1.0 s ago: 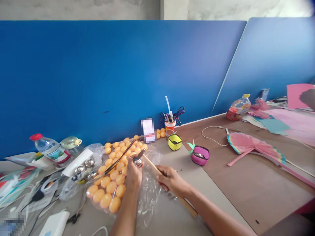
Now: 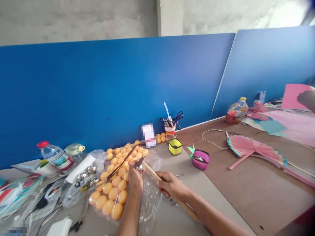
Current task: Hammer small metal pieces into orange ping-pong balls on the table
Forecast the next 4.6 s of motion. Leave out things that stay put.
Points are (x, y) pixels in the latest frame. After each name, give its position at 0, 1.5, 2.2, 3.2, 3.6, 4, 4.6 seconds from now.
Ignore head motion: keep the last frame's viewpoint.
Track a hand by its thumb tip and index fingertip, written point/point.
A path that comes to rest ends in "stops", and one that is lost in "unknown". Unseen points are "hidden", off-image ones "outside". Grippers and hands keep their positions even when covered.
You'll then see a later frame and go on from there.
wooden-handled hammer: (162, 183) (158, 180) (158, 179) (159, 181) (158, 178) (156, 177) (155, 180)
right hand: (157, 185)/(155, 185) (154, 183)/(152, 183) (155, 184)/(152, 182) (156, 186)/(151, 183) (154, 184)/(150, 181) (151, 186)/(149, 184) (151, 186)/(148, 183)

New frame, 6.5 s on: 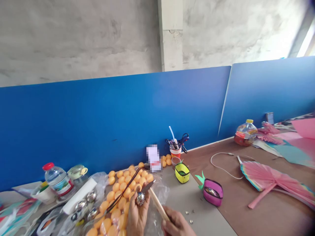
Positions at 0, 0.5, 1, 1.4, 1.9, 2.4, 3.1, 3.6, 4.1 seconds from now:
wooden-handled hammer: (164, 215) (162, 219) (166, 215) (166, 215) (164, 217) (168, 212) (170, 211) (166, 213) (167, 212)
metal-studded ball: hidden (140, 200) (139, 199) (140, 200) (139, 201) (140, 197) (144, 191) (141, 191) (146, 190)
right hand: (158, 226)/(157, 224) (156, 224)/(157, 227) (160, 216)/(158, 220) (158, 219)/(157, 221) (158, 220)/(157, 221) (160, 216)/(159, 218) (161, 211)/(162, 216) (159, 214)/(162, 221) (160, 213)/(161, 216)

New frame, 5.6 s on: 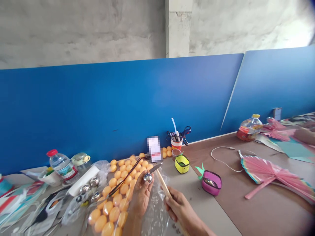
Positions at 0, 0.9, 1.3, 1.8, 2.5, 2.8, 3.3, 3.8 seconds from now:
wooden-handled hammer: (169, 195) (165, 198) (165, 200) (164, 200) (170, 195) (166, 197) (165, 198) (162, 203)
metal-studded ball: (148, 178) (143, 178) (142, 178) (142, 178) (146, 177) (146, 181) (144, 184) (140, 190)
left hand: (147, 181)/(144, 173) (141, 175)/(145, 177) (138, 175)/(144, 177) (138, 175)/(144, 178) (144, 177)/(145, 173) (142, 177)/(144, 171) (136, 178)/(140, 173) (131, 180)/(137, 170)
right hand: (162, 195)/(163, 200) (159, 198)/(162, 203) (158, 202)/(161, 206) (158, 205)/(158, 207) (163, 195)/(160, 195) (160, 202)/(160, 202) (159, 206)/(157, 203) (157, 211)/(158, 212)

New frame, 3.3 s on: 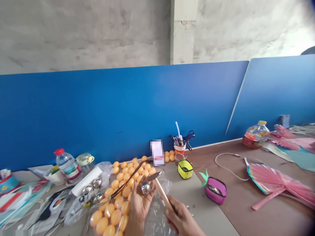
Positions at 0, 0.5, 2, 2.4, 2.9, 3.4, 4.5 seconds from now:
wooden-handled hammer: (168, 203) (164, 208) (183, 199) (182, 198) (180, 201) (183, 199) (185, 194)
metal-studded ball: (146, 188) (141, 193) hidden (155, 187) (162, 194) (161, 195) (170, 199)
right hand: (162, 211)/(159, 208) (159, 217)/(160, 217) (176, 188)/(171, 187) (173, 190)/(168, 188) (171, 194)/(166, 191) (172, 192)/(169, 192) (186, 194)/(177, 182)

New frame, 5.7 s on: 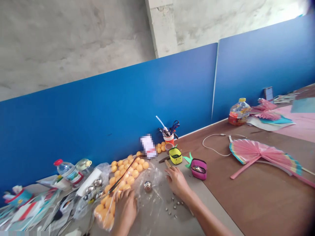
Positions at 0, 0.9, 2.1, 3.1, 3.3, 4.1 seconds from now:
metal-studded ball: (148, 186) (148, 186) (148, 186) (151, 181) (149, 180) (123, 170)
left hand: (132, 198)/(136, 193) (114, 193)/(120, 187) unknown
right hand: (169, 177)/(164, 172) (168, 177)/(163, 173) (160, 194)/(153, 178) (162, 188)/(154, 178) (162, 189)/(156, 182) (162, 188)/(156, 185)

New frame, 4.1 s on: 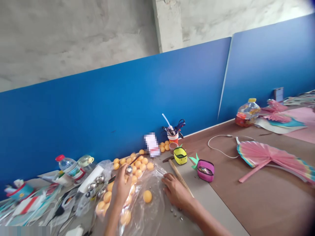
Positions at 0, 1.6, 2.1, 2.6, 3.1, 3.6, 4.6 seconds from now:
left hand: (129, 175)/(128, 165) (147, 165)/(151, 163) (148, 168)/(154, 168) (154, 163)/(155, 164) (151, 158)/(154, 160) (140, 175)/(140, 174) (149, 184)/(153, 186)

